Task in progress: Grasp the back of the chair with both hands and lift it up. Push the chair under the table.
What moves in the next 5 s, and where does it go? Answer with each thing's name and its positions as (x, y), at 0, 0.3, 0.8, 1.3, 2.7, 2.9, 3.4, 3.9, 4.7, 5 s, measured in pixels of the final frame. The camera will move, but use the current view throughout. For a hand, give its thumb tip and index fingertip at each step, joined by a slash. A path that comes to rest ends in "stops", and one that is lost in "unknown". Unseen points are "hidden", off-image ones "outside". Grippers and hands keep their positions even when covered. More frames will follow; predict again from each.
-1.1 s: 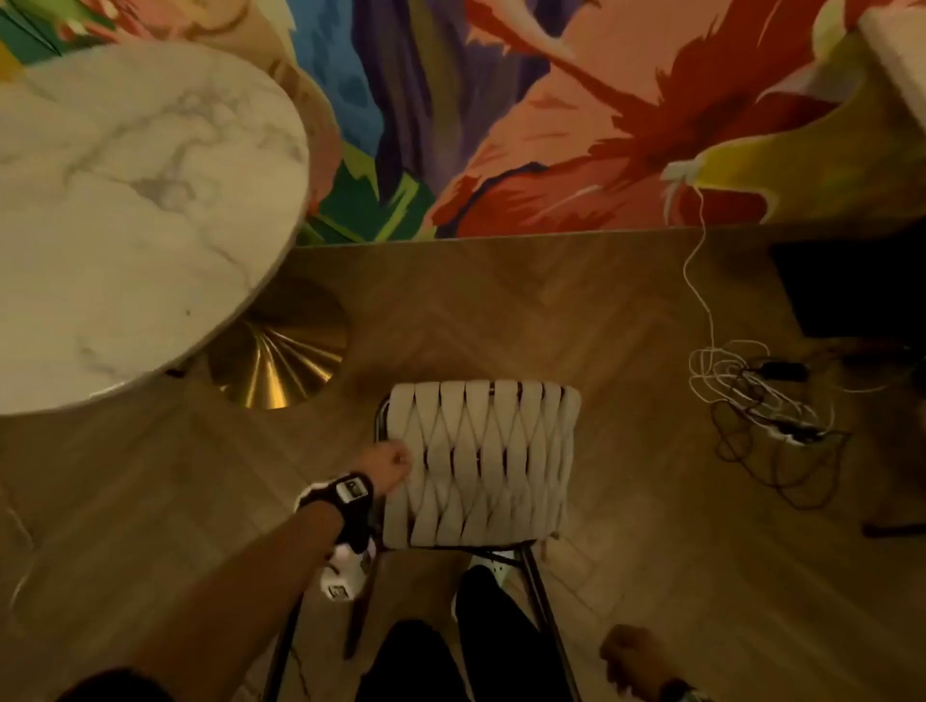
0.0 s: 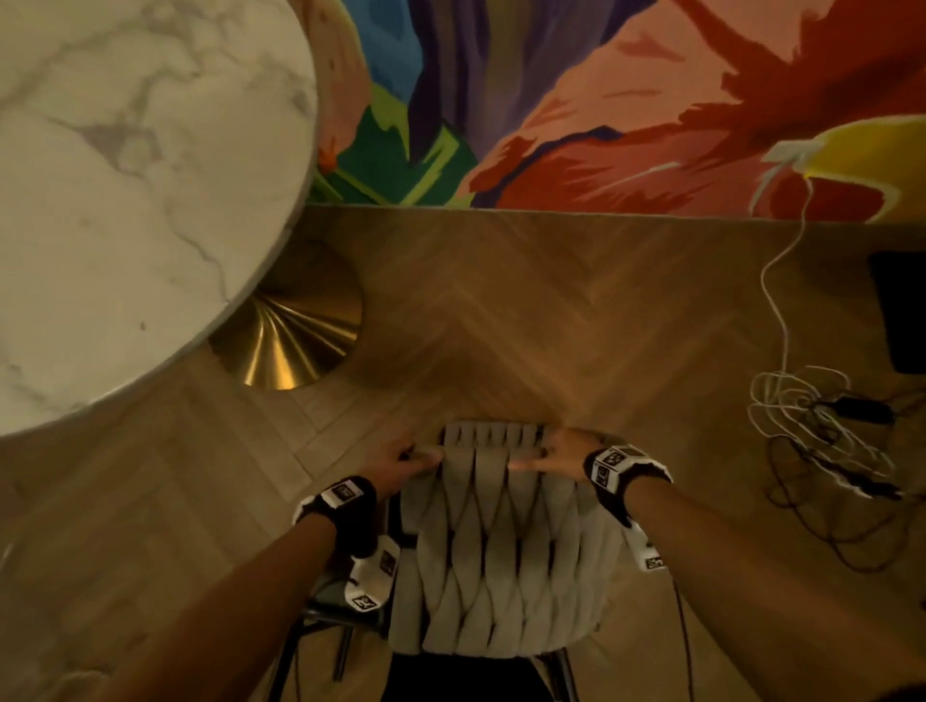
grey chair with woven backrest: (492, 550) (502, 537) (544, 349) (522, 419) (531, 437) (528, 418) (495, 319) (474, 240) (488, 207) (487, 198)
left hand: (442, 454)/(433, 461) (451, 441)/(436, 446) (438, 528)/(408, 483) (408, 643)/(408, 592) (419, 618)/(421, 618) (424, 609)/(399, 585) (398, 487)/(400, 476) (387, 395)/(390, 383) (388, 371)/(395, 382) (405, 357)/(410, 378)
right hand: (505, 465)/(549, 475) (526, 461)/(576, 470) (555, 542)/(618, 497) (514, 673)/(555, 629) (651, 567)/(644, 576) (650, 543)/(645, 547) (618, 431)/(617, 441) (608, 342)/(607, 356) (690, 168)/(680, 189) (644, 179)/(650, 201)

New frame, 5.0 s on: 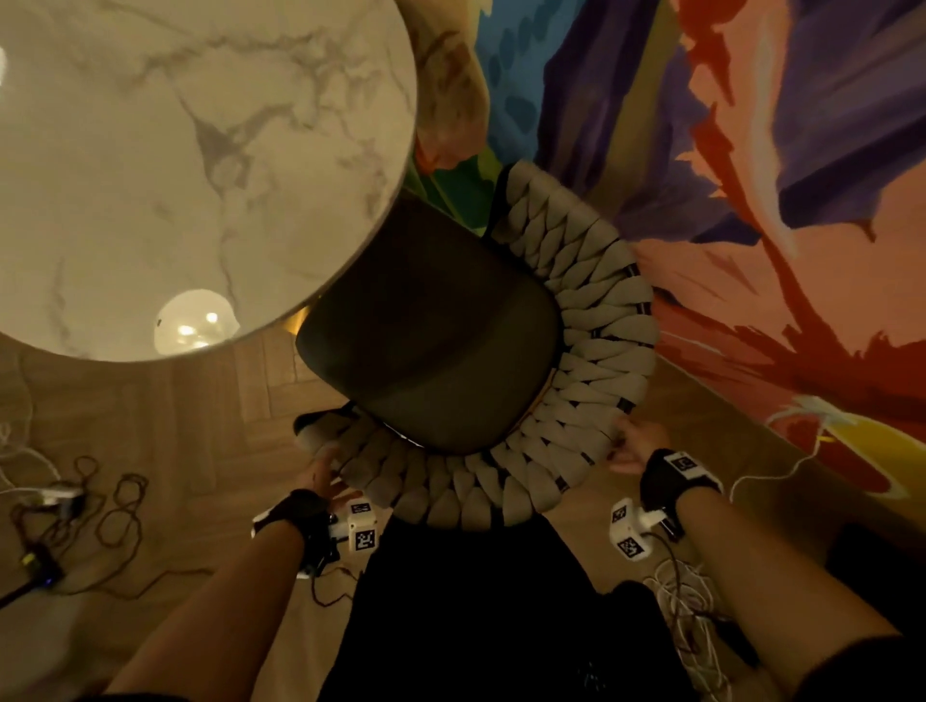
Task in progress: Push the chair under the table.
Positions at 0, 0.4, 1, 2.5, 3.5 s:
grey chair with woven backrest: (480, 352) (477, 341) (454, 317) (451, 318) (454, 330)
left hand: (339, 443)/(342, 450) (338, 430)/(341, 443) (317, 412)/(321, 422) (308, 421)/(303, 426) (358, 479)/(359, 488)
right hand: (610, 418)/(613, 428) (601, 403)/(601, 416) (578, 370)/(583, 381) (560, 382)/(573, 381) (584, 491)/(578, 491)

